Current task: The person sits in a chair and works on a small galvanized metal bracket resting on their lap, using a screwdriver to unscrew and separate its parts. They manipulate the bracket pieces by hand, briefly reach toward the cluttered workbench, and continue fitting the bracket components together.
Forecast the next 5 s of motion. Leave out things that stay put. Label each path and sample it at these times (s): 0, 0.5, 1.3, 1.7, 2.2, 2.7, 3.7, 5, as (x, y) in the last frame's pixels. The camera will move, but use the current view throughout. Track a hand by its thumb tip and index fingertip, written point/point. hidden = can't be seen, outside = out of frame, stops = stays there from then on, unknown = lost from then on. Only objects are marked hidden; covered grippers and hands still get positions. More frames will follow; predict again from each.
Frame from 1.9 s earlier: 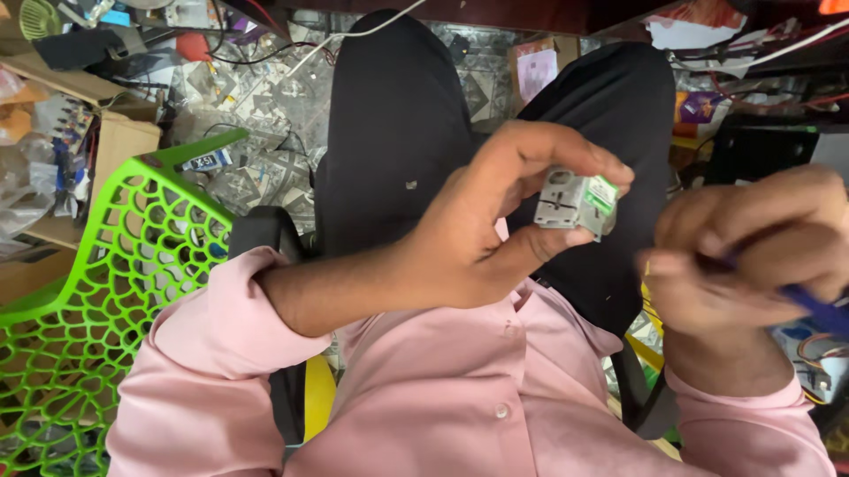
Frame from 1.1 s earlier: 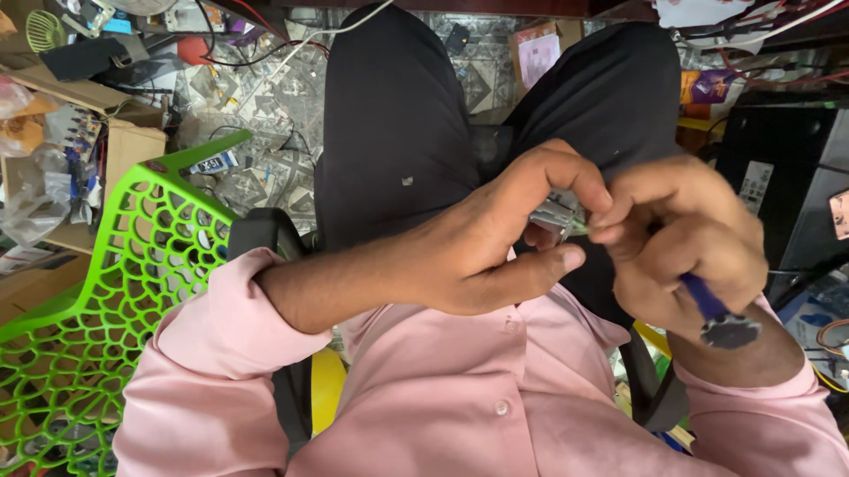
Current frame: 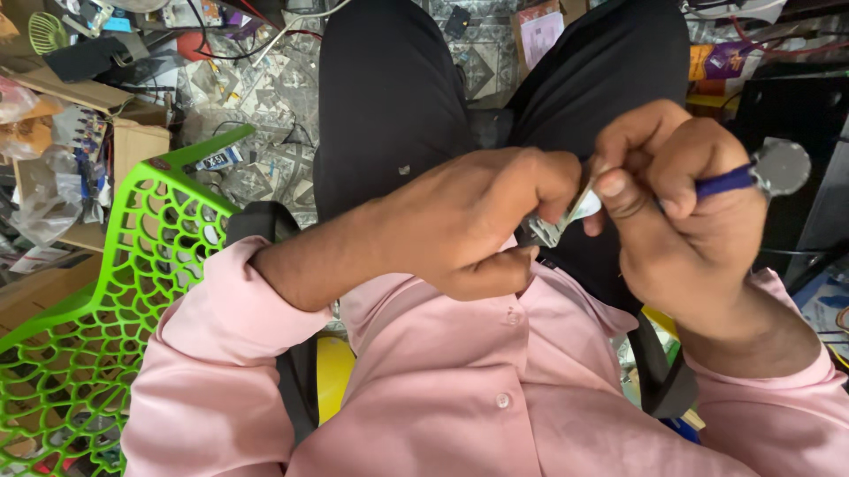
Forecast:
galvanized metal bracket: (541, 231) (551, 227) (539, 155) (516, 211) (519, 212) (514, 204) (539, 156) (558, 164)
blue screwdriver: (716, 184) (751, 165) (743, 216) (762, 231) (767, 226) (756, 181) (779, 3) (663, 162)
tape strip with green and white label: (584, 203) (608, 172) (600, 181) (599, 206) (624, 191) (655, 155) (626, 23) hidden
left hand: (528, 246)/(548, 203) (540, 247)/(575, 199) (543, 188)/(553, 134) (537, 244)/(512, 195) (512, 249)/(520, 178) (486, 238)/(526, 178) (534, 190)/(545, 129) (514, 188)/(552, 139)
right hand: (607, 178)/(665, 191) (636, 132)/(689, 163) (640, 163)/(685, 192) (641, 184)/(695, 202) (677, 156)/(718, 170) (730, 120)/(739, 162) (676, 15)/(724, 52) (572, 183)/(633, 177)

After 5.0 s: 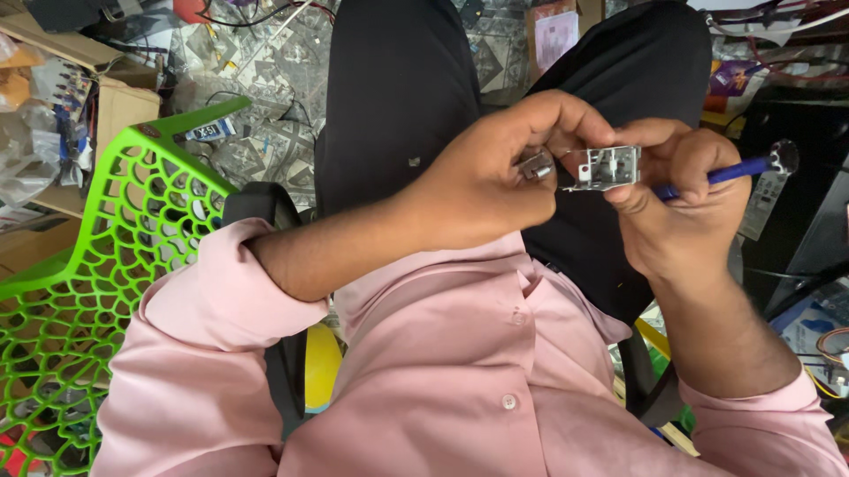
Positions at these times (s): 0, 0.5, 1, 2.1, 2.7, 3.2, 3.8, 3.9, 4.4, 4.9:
galvanized metal bracket: (604, 168) (637, 175) (638, 176) (599, 168) (601, 183) (608, 163) (648, 136) (651, 137) (630, 140) (577, 167)
blue screwdriver: (720, 175) (747, 173) (746, 175) (733, 218) (719, 247) (726, 203) (692, 119) (690, 119) (658, 124) (634, 129)
small metal insert plate: (536, 166) (550, 159) (549, 165) (556, 168) (558, 180) (546, 172) (520, 144) (520, 141) (495, 140) hidden
left hand: (553, 192)/(604, 141) (544, 170)/(602, 142) (552, 181)/(609, 138) (580, 121)/(612, 145) (571, 133)/(613, 165) (564, 119)/(597, 151) (524, 160)/(560, 109) (525, 158)/(561, 112) (528, 167)/(544, 135) (538, 196)/(559, 127)
right hand: (615, 190)/(682, 188) (649, 197)/(709, 187) (654, 197)/(709, 189) (611, 185)/(689, 210) (590, 208)/(679, 223) (609, 180)/(684, 195) (636, 154)/(662, 130) (640, 159)/(663, 132) (621, 166)/(629, 136) (591, 180)/(607, 159)

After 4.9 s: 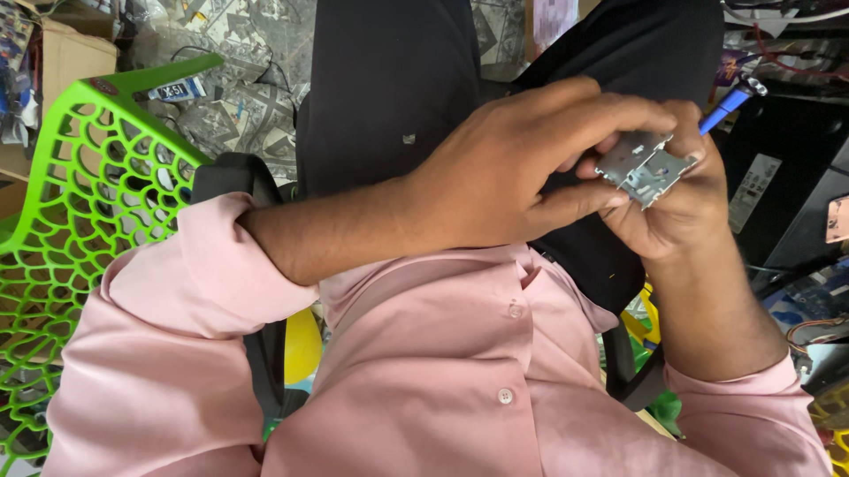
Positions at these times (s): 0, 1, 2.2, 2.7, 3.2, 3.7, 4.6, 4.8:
galvanized metal bracket: (645, 166) (623, 149) (651, 166) (662, 180) (646, 179) (648, 174) (679, 123) (668, 67)
blue screwdriver: (707, 123) (699, 119) (694, 146) (790, 244) (736, 281) (746, 273) (784, 241) (780, 201)
small metal insert plate: hidden hidden (583, 150) (586, 154) (583, 152) (584, 151) (603, 110) (604, 114)
left hand: (602, 199)/(656, 119) (609, 184)/(646, 113) (648, 220)/(653, 146) (648, 228)/(643, 185) (644, 247)/(636, 165) (645, 231)/(644, 166) (664, 128)/(651, 131) (654, 49)/(643, 90)
right hand: (647, 178)/(668, 155) (660, 150)/(680, 155) (653, 181)/(675, 176) (669, 220)/(761, 210) (642, 201)/(714, 246) (643, 200)/(724, 242) (684, 193)/(757, 206) (707, 157)/(751, 177)

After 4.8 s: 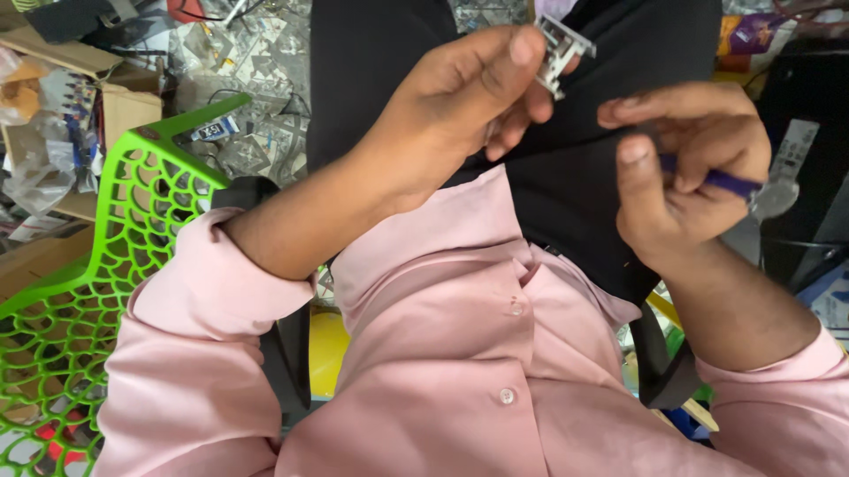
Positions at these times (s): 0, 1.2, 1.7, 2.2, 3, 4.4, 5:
galvanized metal bracket: (561, 54) (566, 78) (557, 72) (546, 61) (549, 84) (557, 116) (532, 100)
blue screwdriver: (710, 176) (634, 165) (644, 166) (680, 129) (711, 150) (644, 108) hidden
small metal insert plate: (512, 109) (538, 131) (543, 126) (602, 142) (588, 156) hidden hidden
left hand: (528, 42)/(554, 80) (529, 71)/(574, 98) (518, 73)/(560, 86) (523, 81)/(552, 69) (502, 87)/(555, 57) (550, 168)/(556, 81) (562, 134)/(566, 49)
right hand: (627, 138)/(680, 153) (531, 147)/(604, 158) (536, 151)/(610, 155) (611, 160)/(661, 126) (624, 163)/(677, 141) (606, 84)/(634, 104) unknown

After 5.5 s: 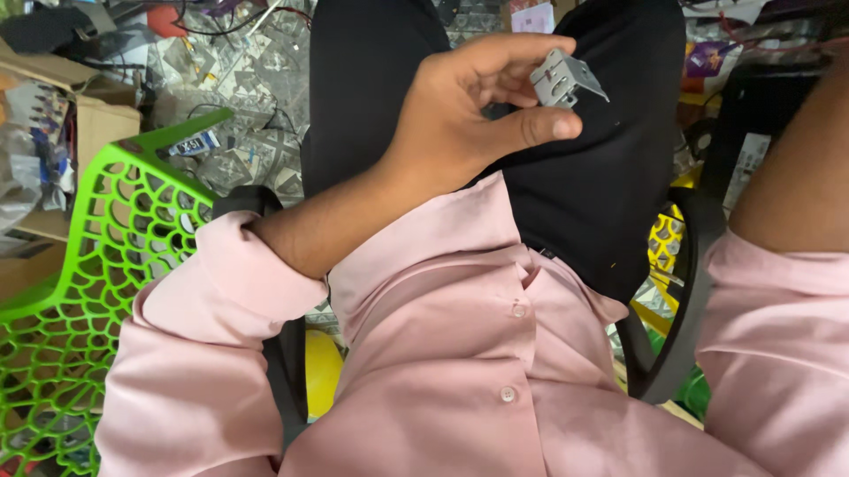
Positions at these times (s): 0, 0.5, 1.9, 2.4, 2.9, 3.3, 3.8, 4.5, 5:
galvanized metal bracket: (564, 80) (587, 124) (593, 142) (598, 148) (583, 145) (579, 137) (574, 134) (591, 134) (585, 139)
left hand: (576, 128)/(571, 47) (593, 189)/(592, 72) (569, 127)/(597, 152) (569, 125)/(603, 156) (555, 125)/(587, 137) (554, 118)/(585, 131) (548, 113)/(573, 123) (555, 130)/(576, 96) (554, 134)/(566, 110)

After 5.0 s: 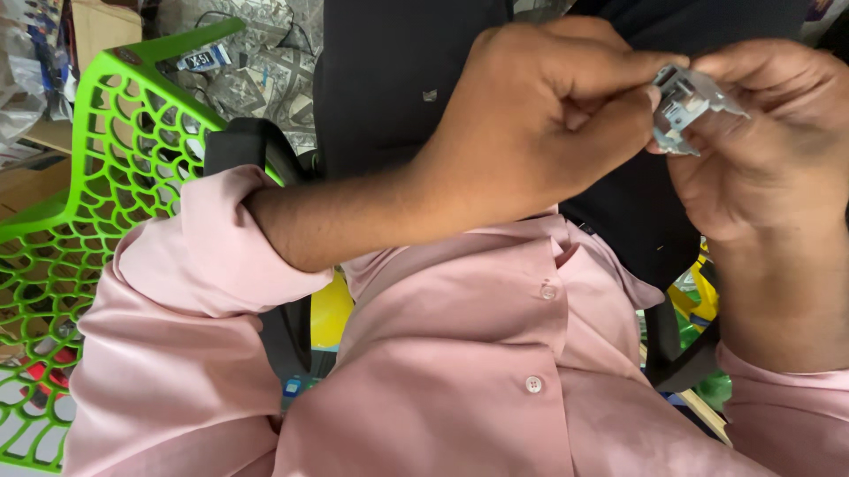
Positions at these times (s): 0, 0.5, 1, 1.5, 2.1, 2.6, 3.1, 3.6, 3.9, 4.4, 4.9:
galvanized metal bracket: (687, 109) (694, 100) (710, 127) (767, 244) (772, 227) (758, 200) (740, 144) (751, 129) (738, 116) (733, 127) (714, 131)
left hand: (652, 101)/(679, 67) (658, 89)/(670, 66) (666, 117)/(695, 78) (721, 214)/(807, 185) (774, 213)/(828, 185) (699, 172)/(788, 148) (725, 155)/(789, 64) (726, 109)/(749, 62) (721, 96)/(741, 58) (708, 115)/(739, 65) (630, 120)/(711, 72)
right hand: (692, 107)/(700, 92) (691, 98)/(684, 92) (721, 113)/(727, 107) (750, 276)/(759, 282) (759, 252)/(752, 270) (739, 228)/(767, 224) (750, 143)/(789, 113) (819, 125)/(818, 80) (811, 107)/(792, 82) (773, 113)/(754, 93) (742, 126)/(724, 100)

